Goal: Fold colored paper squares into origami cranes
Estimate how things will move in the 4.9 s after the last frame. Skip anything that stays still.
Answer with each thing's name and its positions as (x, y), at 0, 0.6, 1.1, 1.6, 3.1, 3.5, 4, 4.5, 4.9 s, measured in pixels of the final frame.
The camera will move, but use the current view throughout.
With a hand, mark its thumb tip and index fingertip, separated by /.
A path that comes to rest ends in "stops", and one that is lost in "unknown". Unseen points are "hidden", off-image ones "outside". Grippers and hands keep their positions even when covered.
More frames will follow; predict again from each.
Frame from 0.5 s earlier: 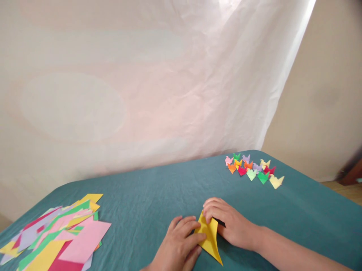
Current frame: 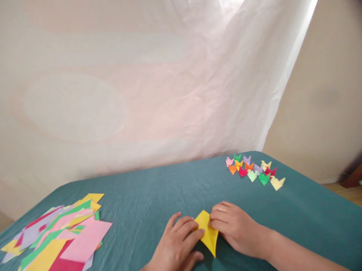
yellow origami paper square: (208, 232) (198, 225) (196, 223) (197, 231) (190, 209) (191, 210) (195, 211) (194, 215) (188, 217)
left hand: (200, 252)/(206, 238) (192, 234)/(192, 236) (191, 238)/(201, 235) (189, 261)/(199, 240) (186, 214)/(185, 212) (185, 206)/(182, 200) (195, 219)/(185, 195) (190, 223)/(184, 203) (189, 207)/(184, 197)
right hand: (217, 229)/(214, 234) (206, 227)/(213, 231) (209, 237)/(200, 237) (211, 240)/(213, 247) (198, 215)/(197, 212) (196, 215)/(197, 220) (197, 211)/(195, 215) (198, 213)/(196, 221) (191, 217)/(183, 212)

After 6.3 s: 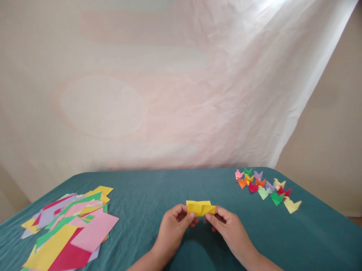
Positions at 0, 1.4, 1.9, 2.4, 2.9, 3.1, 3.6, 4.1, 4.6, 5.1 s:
yellow origami paper square: (200, 209) (199, 208) (199, 210) (199, 216) (200, 217) (200, 219) (200, 222) (201, 225) (201, 225) (201, 221)
left hand: (197, 214)/(194, 218) (194, 214)/(187, 196) (194, 216)/(195, 219) (197, 220)/(200, 224) (201, 224)/(204, 225) (201, 223)/(204, 228) (201, 218)/(205, 225) (202, 220)/(206, 230) (201, 217)/(201, 228) (204, 220)/(204, 225)
right hand: (208, 215)/(207, 219) (207, 215)/(206, 215) (207, 214)/(208, 219) (204, 221)/(204, 227) (203, 222)/(205, 226) (206, 218)/(205, 224) (204, 219)/(205, 225) (204, 219)/(204, 225) (204, 220)/(204, 224) (205, 219)/(203, 215)

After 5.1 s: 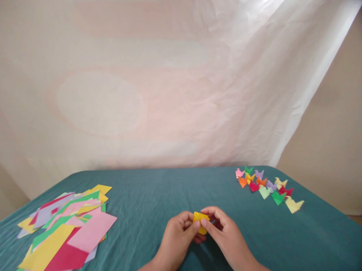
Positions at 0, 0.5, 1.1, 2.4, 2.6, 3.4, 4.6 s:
yellow origami paper square: (201, 222) (199, 228) (197, 216) (202, 222) (203, 227) stops
left hand: (203, 221)/(203, 226) (198, 218)/(198, 224) (197, 215)/(194, 213) (199, 222)/(198, 223) (198, 223)/(200, 224) (198, 226)/(199, 231) (201, 225)/(201, 228)
right hand: (204, 220)/(203, 215) (202, 225)/(202, 228) (206, 220)/(206, 214) (208, 218)/(204, 222) (207, 221)/(206, 226) (207, 225)/(204, 230) (208, 220)/(206, 227)

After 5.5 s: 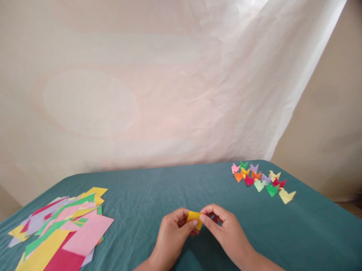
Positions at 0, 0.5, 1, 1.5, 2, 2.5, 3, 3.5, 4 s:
yellow origami paper square: (195, 219) (195, 219) (193, 217) (192, 215) (193, 217) (193, 219) (195, 223) (197, 229) (203, 235)
left hand: (198, 221)/(198, 222) (197, 219)/(199, 222) (198, 221)/(198, 215) (192, 211)/(194, 210) (192, 211)/(195, 216) (199, 221)/(193, 220) (197, 220)/(196, 225) (196, 220)/(198, 228) (200, 231)/(200, 235)
right hand: (203, 217)/(201, 220) (202, 215)/(200, 219) (202, 215)/(201, 221) (200, 221)/(202, 228) (198, 222)/(203, 232) (201, 219)/(201, 228) (201, 223)/(202, 228) (201, 220)/(201, 225) (201, 220)/(202, 229)

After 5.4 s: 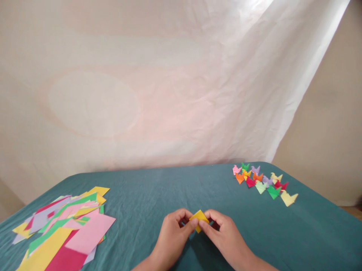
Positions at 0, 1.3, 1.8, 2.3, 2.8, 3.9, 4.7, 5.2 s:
yellow origami paper square: (199, 220) (192, 211) (201, 211) (199, 215) (199, 215) (200, 221) stops
left hand: (197, 220)/(197, 227) (188, 209)/(186, 218) (198, 222)/(199, 218) (197, 221)/(200, 222) (197, 217)/(199, 223) (195, 223)/(198, 229) (197, 226)/(199, 231) (195, 228)/(197, 233)
right hand: (200, 221)/(202, 229) (207, 209)/(207, 217) (206, 213)/(204, 218) (203, 217)/(201, 222) (204, 217)/(200, 223) (200, 222)/(204, 218) (201, 221)/(202, 214) (201, 221)/(202, 214)

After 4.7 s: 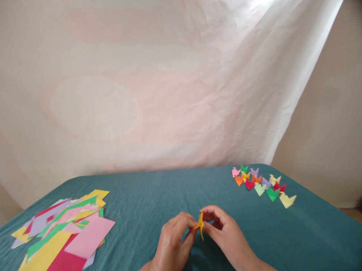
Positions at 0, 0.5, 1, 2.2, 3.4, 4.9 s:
right hand: (201, 224)/(201, 217) (201, 224)/(201, 216) (201, 224)/(201, 214) (199, 228)/(206, 224) (199, 227)/(200, 228) (205, 217)/(203, 225)

